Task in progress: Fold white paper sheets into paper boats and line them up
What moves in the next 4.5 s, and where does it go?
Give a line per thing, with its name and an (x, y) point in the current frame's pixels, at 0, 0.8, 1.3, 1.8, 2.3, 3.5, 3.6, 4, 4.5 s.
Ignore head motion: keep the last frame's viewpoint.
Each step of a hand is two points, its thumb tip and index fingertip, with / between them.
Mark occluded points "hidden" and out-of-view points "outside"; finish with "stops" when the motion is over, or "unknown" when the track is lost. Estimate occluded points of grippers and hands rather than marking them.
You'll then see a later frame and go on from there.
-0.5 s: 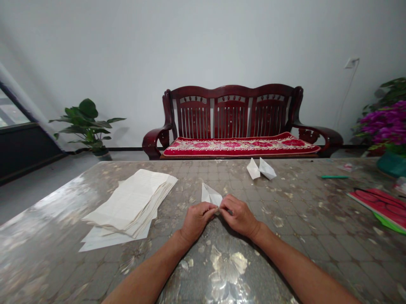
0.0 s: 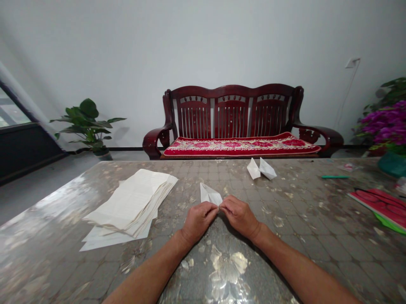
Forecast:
white paper boat: (211, 197) (212, 195) (212, 196) (211, 196) (211, 196) (207, 197) (206, 197) (210, 195) (227, 179)
left hand: (216, 210)/(218, 213) (215, 209)/(215, 214) (215, 209)/(216, 213) (214, 210)/(216, 213) (215, 209)/(216, 214) (210, 210)/(213, 206) (210, 210)/(213, 205) (208, 205)/(209, 198) (191, 195)/(190, 187)
right hand: (222, 207)/(219, 211) (219, 208)/(218, 213) (223, 209)/(221, 213) (222, 209)/(218, 213) (223, 210)/(220, 215) (227, 213)/(217, 200) (225, 211)/(216, 200) (225, 206)/(221, 206) (238, 192)/(237, 192)

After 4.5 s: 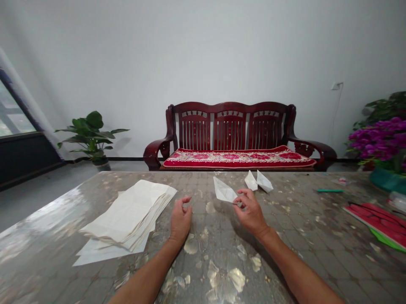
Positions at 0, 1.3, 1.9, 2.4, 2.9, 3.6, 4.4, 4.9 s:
white paper boat: (225, 192) (282, 181) (279, 182) (279, 182) (270, 175) (215, 220) (221, 222) (211, 212)
left hand: (190, 207)/(189, 200) (192, 208)/(193, 204) (192, 209)/(193, 205) (192, 209)/(193, 206) (194, 208)/(194, 205) (205, 217)/(210, 210) (207, 233)/(215, 233) (207, 220)/(212, 222)
right hand: (236, 205)/(235, 205) (286, 188)/(287, 187) (284, 188)/(284, 187) (285, 189)/(285, 188) (278, 186)/(277, 185) (230, 214)/(230, 212) (229, 210)/(228, 209) (224, 207)/(216, 201)

